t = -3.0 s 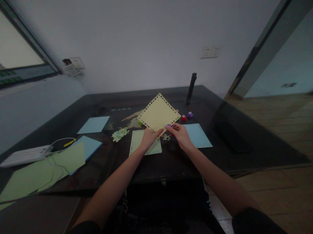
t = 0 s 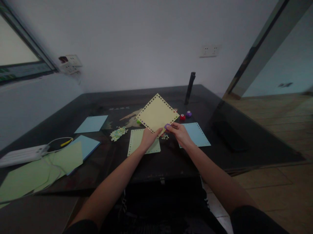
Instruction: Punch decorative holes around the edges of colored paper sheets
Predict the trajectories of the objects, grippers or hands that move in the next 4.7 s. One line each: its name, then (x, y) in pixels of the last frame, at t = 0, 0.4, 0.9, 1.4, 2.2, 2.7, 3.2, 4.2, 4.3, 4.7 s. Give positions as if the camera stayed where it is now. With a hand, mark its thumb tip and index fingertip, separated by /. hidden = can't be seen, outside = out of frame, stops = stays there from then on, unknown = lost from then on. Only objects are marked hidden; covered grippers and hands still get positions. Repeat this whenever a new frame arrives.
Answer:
yellow punched paper sheet: (157, 114) (157, 113) (153, 111) (152, 112) (151, 113) (154, 113) (159, 116) (178, 123) (180, 123) (192, 129)
purple craft punch: (167, 127) (166, 127) (167, 127) (171, 126) (171, 125) (190, 106) (184, 110) (183, 112) stops
left hand: (161, 129)/(161, 123) (160, 128)/(159, 122) (158, 126)/(155, 119) (158, 125)/(156, 121) (157, 124)/(159, 127) (157, 126)/(158, 131) (160, 127)/(160, 129) (167, 129)/(166, 128) (169, 129)/(166, 124) (179, 132)/(180, 132)
right hand: (166, 126)/(166, 127) (164, 127)/(165, 127) (167, 123)/(166, 126) (172, 119)/(169, 127) (168, 125)/(167, 123) (186, 106)/(186, 105) (182, 112)/(181, 110) (187, 117)/(188, 118) (190, 118)/(190, 118) (200, 124)/(200, 120)

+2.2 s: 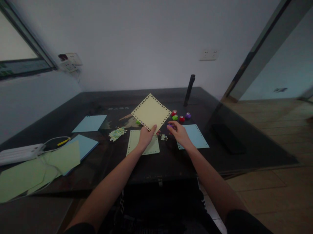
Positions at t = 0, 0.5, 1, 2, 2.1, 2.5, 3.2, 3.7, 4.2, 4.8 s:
yellow punched paper sheet: (151, 114) (154, 114) (159, 117) (178, 125) (180, 125) (192, 131) (190, 136) stops
purple craft punch: (170, 127) (190, 108) (183, 111) (182, 113) stops
left hand: (157, 125)/(158, 129) (157, 127)/(158, 132) (160, 128)/(160, 130) (166, 130)/(165, 130) (169, 130)/(166, 126) (178, 133)/(180, 134) (178, 139)/(180, 138) (179, 139)/(180, 138) (188, 152)/(189, 142) (186, 150)/(188, 144)
right hand: (167, 126)/(167, 124) (186, 108)/(186, 107) (181, 113)/(181, 112) (187, 119)/(187, 120) (189, 119)/(190, 120) (199, 126)/(199, 122) (198, 131)/(196, 126) (197, 129)/(198, 127) (196, 124)/(193, 123) (195, 125)/(193, 124)

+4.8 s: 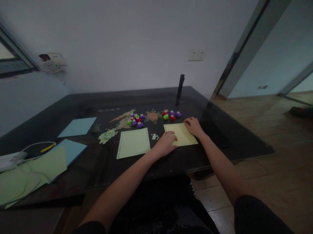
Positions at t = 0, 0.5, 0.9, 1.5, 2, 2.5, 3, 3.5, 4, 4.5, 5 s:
light green punched paper sheet: (134, 143) (134, 143) (134, 143) (134, 143) (134, 142) (134, 141) (134, 134) (139, 121) (161, 110) (160, 111) (163, 107)
left hand: (176, 147)/(177, 141) (156, 134)/(158, 131) (133, 139)/(131, 131) (135, 142)/(132, 130) (135, 142)/(131, 131) (126, 133)/(127, 129) (126, 128)/(121, 121) (133, 128)/(134, 131) (139, 117)/(139, 118) (142, 124)/(140, 122) (144, 120)/(144, 117)
right hand: (185, 123)/(184, 123) (176, 119)/(174, 120) (142, 134)/(143, 127) (142, 137)/(143, 129) (142, 137)/(142, 127) (145, 133)/(144, 122) (144, 133)/(145, 133) (150, 128)/(149, 127) (161, 119)/(161, 120) (159, 122)/(158, 122) (161, 120)/(160, 120)

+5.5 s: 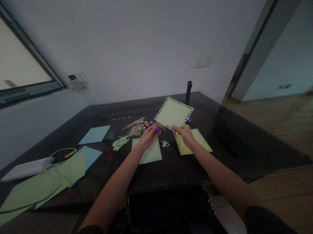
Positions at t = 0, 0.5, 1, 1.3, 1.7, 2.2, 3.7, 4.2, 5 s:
left hand: (156, 127)/(157, 123) (165, 130)/(164, 129) (165, 130)/(164, 129) (165, 130)/(164, 129) (164, 129)/(163, 130) stops

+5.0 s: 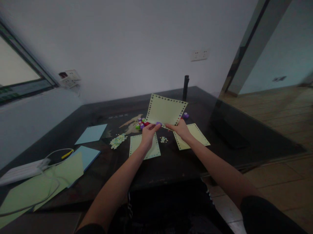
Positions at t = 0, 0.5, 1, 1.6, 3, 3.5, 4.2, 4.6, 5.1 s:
light green punched paper sheet: (166, 111) (166, 110) (168, 114) (169, 114) (173, 109) (195, 99) (200, 109) (196, 112) (184, 121)
purple craft punch: (158, 124) (158, 125) (160, 126) (162, 127) (161, 135) (166, 131) (171, 120) stops
left hand: (160, 125)/(160, 126) (160, 125)/(160, 127) (162, 126)/(162, 127) (163, 128)/(163, 128) (160, 139)/(165, 132) (168, 132)/(169, 130) (173, 118)/(172, 120) (171, 119)/(171, 116) (170, 129)/(171, 128)
right hand: (165, 125)/(165, 123) (166, 124)/(166, 120) (168, 121)/(170, 117) (168, 122)/(170, 117) (173, 118)/(175, 114) (192, 112)/(192, 107) (206, 118)/(205, 114) (203, 120)/(203, 115) (195, 124)/(194, 122)

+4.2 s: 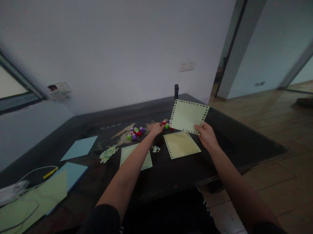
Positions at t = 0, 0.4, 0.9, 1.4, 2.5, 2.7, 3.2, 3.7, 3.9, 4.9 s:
light green punched paper sheet: (188, 117) (185, 120) (174, 129) (181, 141) (181, 143) stops
left hand: (165, 126)/(164, 128) (163, 127)/(163, 125) (162, 138)/(162, 137) (168, 148)/(169, 146) (168, 150)/(171, 148) (168, 150)/(171, 148) (168, 150)/(171, 148) (169, 150)/(172, 149) (168, 147)/(171, 145) (134, 156)/(132, 145)
right hand: (194, 125)/(194, 122) (191, 127)/(192, 123) (185, 132)/(184, 129) (190, 133)/(189, 127) (191, 136)/(188, 131) (191, 136)/(189, 132) (190, 135)/(188, 133) (190, 135)/(189, 134) (191, 134)/(189, 133) (142, 154)/(142, 143)

